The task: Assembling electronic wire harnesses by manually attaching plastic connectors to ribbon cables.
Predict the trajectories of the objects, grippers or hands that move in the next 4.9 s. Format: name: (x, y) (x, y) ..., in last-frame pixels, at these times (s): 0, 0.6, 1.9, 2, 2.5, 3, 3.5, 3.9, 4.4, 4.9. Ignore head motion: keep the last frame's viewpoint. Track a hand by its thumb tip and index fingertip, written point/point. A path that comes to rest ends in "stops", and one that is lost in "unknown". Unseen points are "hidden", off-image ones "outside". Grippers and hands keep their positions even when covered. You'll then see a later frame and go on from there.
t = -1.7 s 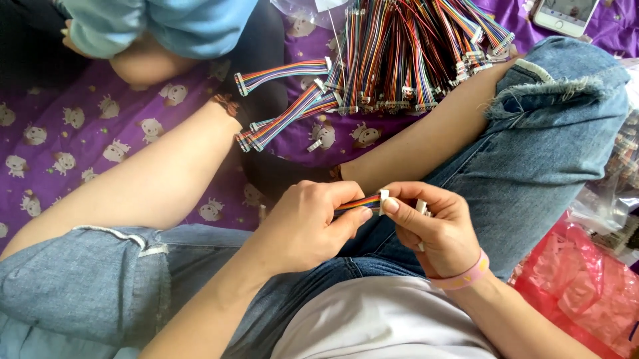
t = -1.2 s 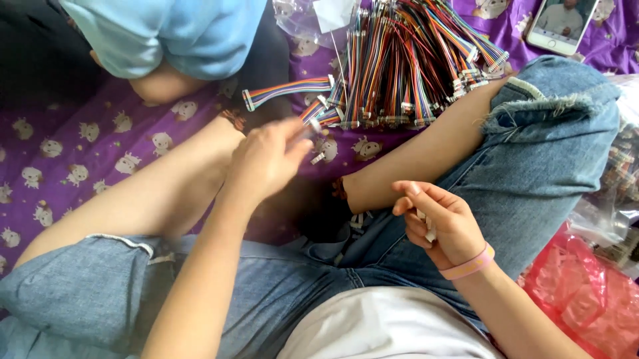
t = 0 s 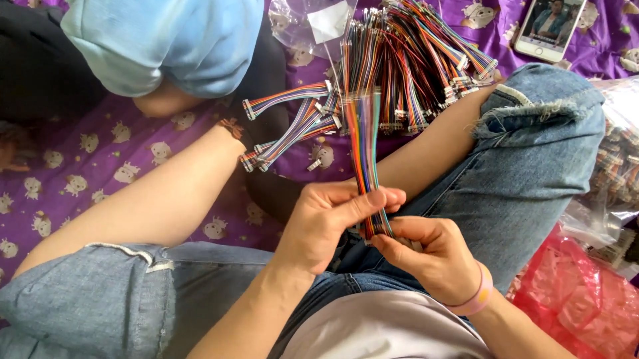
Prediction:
rainbow ribbon cable: (365, 165) (380, 242) (375, 270) (370, 265) (366, 264) (370, 259) (374, 245) (373, 215) (381, 228) (385, 254)
white plastic connector: hidden hidden hidden hidden hidden hidden hidden hidden (388, 211) (388, 234)
handful of white plastic connectors: (411, 244) (456, 238) (434, 245) (433, 239) (431, 242) (423, 235) (417, 230) (413, 227) (426, 234) (420, 232)
left hand: (379, 192)/(392, 188) (407, 226)/(420, 215) (404, 244)/(416, 249) (400, 238)/(412, 242) (401, 236)/(409, 243) (406, 229)/(408, 238) (402, 217)/(409, 219) (380, 215)/(388, 223) (387, 237)/(394, 239) (391, 263)/(396, 268)
right hand: (383, 249)/(372, 247) (438, 194)/(406, 199) (414, 202)/(384, 208) (414, 198)/(389, 205) (407, 203)/(388, 208) (405, 200)/(388, 205) (406, 201)/(388, 200) (419, 196)/(390, 178) (399, 227)/(382, 203) (398, 249)/(380, 223)

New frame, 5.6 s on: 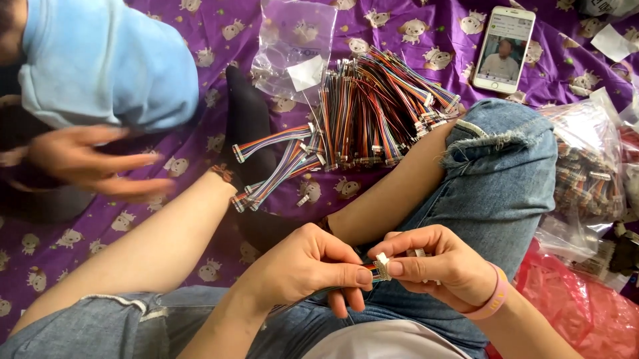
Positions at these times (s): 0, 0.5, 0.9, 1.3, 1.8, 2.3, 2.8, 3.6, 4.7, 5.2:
rainbow ribbon cable: (359, 271) (357, 270) (354, 268) (351, 266) (351, 264) (350, 256) (348, 262) (347, 260) (349, 261) (350, 256)
white plastic connector: (382, 261) (380, 260) (377, 258) (373, 257) (373, 257) (370, 250) (369, 257) (367, 258) (364, 260) (368, 251)
left hand: (367, 278)/(365, 291) (363, 275)/(362, 289) (362, 273)/(360, 287) (358, 272)/(355, 285) (358, 272)/(354, 285) (356, 269)/(356, 280) (355, 271)/(352, 284) (353, 270)/(354, 281) (351, 272)/(348, 287) (349, 265)/(348, 280)
right hand: (394, 267)/(377, 255) (393, 266)/(375, 254) (391, 264)/(375, 256) (388, 263)/(370, 252) (387, 263)/(372, 252) (386, 258)/(370, 246) (386, 264)/(372, 250) (383, 267)/(371, 254) (377, 266)/(368, 256) (383, 256)/(373, 245)

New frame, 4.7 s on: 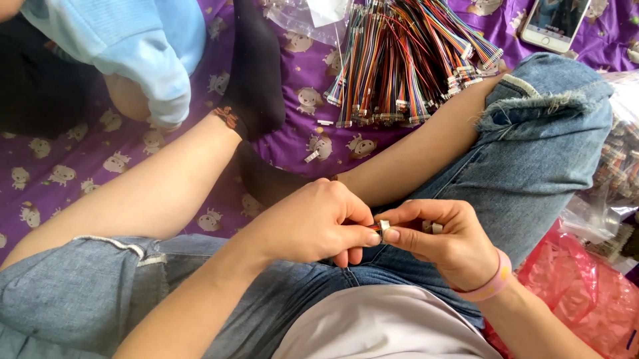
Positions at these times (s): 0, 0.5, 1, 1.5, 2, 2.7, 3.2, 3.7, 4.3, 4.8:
rainbow ribbon cable: (369, 228) (371, 223) (368, 222) (364, 213) (375, 211) (360, 203) (354, 201) (356, 190) (336, 143) (336, 143)
white plastic connector: (384, 228) (391, 219) (384, 220) (390, 210) (393, 200) (392, 202) (388, 203) (375, 182) (311, 123) (311, 123)
handful of white plastic connectors: (433, 227) (437, 219) (433, 225) (435, 217) (436, 211) (435, 211) (433, 212) (426, 209) hidden hidden
left hand: (369, 240)/(364, 256) (368, 233)/(364, 248) (367, 227)/(355, 251) (369, 223)/(356, 235) (370, 224)/(387, 197) (371, 221)/(369, 223) (365, 220)/(365, 222) (345, 190)/(336, 193) (398, 101)/(397, 119) (401, 97)/(405, 112)
right hand: (392, 236)/(383, 225) (400, 226)/(390, 213) (391, 228)/(383, 215) (397, 217)/(389, 202) (404, 207)/(390, 193) (406, 207)/(393, 192) (400, 210)/(390, 194) (394, 196)/(384, 182) (406, 184)/(385, 173) (426, 167)/(393, 159)

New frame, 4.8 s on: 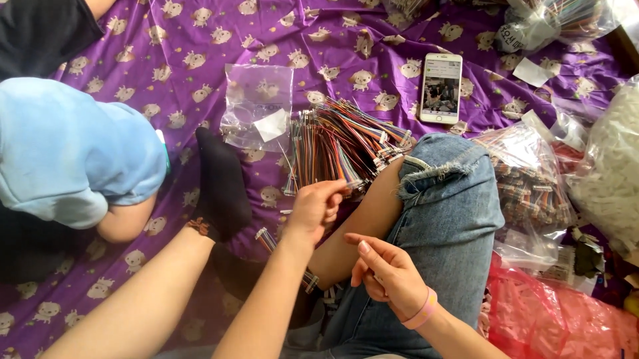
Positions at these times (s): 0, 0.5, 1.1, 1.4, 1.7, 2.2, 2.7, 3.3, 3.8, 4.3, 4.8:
rainbow ribbon cable: (342, 165) (332, 224) (330, 231) (314, 275) (316, 310) (321, 322) (321, 321) (312, 312) (325, 300) (326, 279) (333, 293)
white plastic connector: hidden hidden hidden hidden hidden hidden hidden hidden hidden (355, 264) (343, 280)
handful of white plastic connectors: hidden hidden (380, 291) (374, 320) (378, 305) (385, 275) (382, 272) (382, 286) (385, 268) (378, 277) (378, 298)
left hand: (336, 188)/(342, 199) (353, 271)/(370, 267) (346, 262)/(362, 262) (281, 225)/(297, 216) (338, 265)/(350, 266) (352, 287)/(358, 296) (350, 282)/(358, 289) (337, 275)/(346, 277) (340, 280)/(348, 282) (332, 280)/(342, 283) (337, 293)/(346, 294)
right hand: (369, 241)/(344, 238) (356, 275)/(351, 290) (348, 296)/(352, 309) (344, 326)/(332, 332) (361, 267)/(340, 261) (345, 274)/(340, 274) (347, 267)/(345, 274) (362, 250)/(338, 258) (348, 266)/(336, 267) (365, 256)/(342, 245) (350, 276)/(342, 273)

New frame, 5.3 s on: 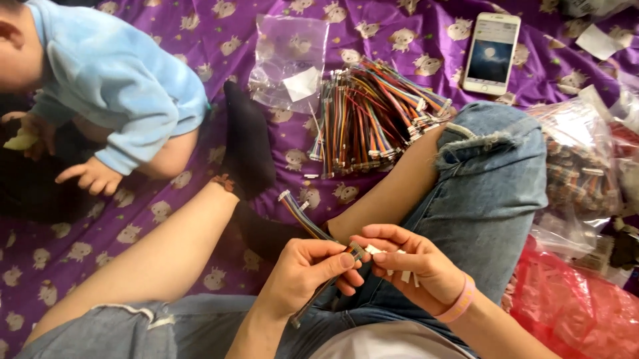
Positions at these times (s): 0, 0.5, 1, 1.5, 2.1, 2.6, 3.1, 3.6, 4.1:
rainbow ribbon cable: (326, 283) (360, 267) (364, 283) (351, 270) (352, 262) (353, 258) (347, 262) (343, 261) (336, 251)
white plastic connector: (373, 250) (364, 252) (371, 264) (379, 253) (373, 252) (372, 252) (362, 257) (357, 258) (357, 247)
handful of white plastic connectors: (405, 273) (402, 265) (408, 256) (414, 249) (411, 247) (411, 247) (406, 254) (402, 259) (399, 252)
left hand: (352, 257)/(364, 258) (364, 274)/(373, 277) (366, 285)/(371, 294) (363, 271)/(366, 282) (360, 269)/(359, 282) (355, 268)/(359, 282) (347, 268)/(350, 288) (345, 267)/(337, 288) (340, 257)/(340, 270)
right hand: (384, 258)/(369, 234) (376, 262)/(362, 248) (386, 267)/(376, 265) (395, 261)/(380, 251) (389, 258)/(375, 249) (381, 259)/(376, 247) (371, 263)/(369, 256) (366, 267)/(360, 257) (361, 250)/(360, 241)

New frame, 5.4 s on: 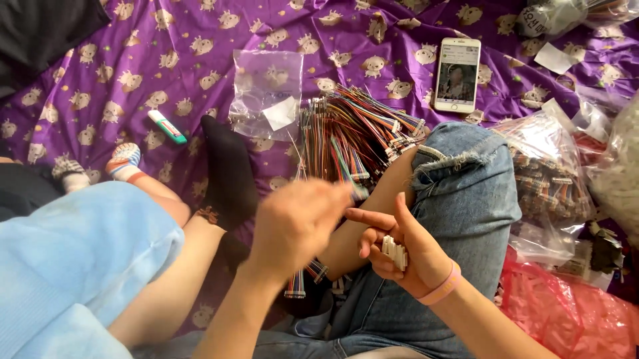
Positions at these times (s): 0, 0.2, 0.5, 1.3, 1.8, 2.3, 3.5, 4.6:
rainbow ribbon cable: (344, 170) (352, 177) (336, 204) (308, 278) (320, 312) (316, 313) (316, 258) (335, 285)
handful of white plastic connectors: (394, 252) (394, 255) hidden hidden hidden hidden (367, 260) (368, 275)
left hand: (346, 211)/(352, 196) (350, 250)/(348, 224) (355, 259)/(371, 246) (317, 232)/(334, 232) (356, 270)/(368, 267) (352, 272)/(362, 269) (322, 261)/(332, 258) (339, 296)/(344, 307)
right hand: (393, 204)/(350, 219) (371, 234)/(362, 243) (364, 262)/(356, 273) (357, 291)/(340, 292) (358, 255)/(341, 249) (362, 251)/(347, 254) (360, 241)/(342, 233) (351, 265)/(333, 249)

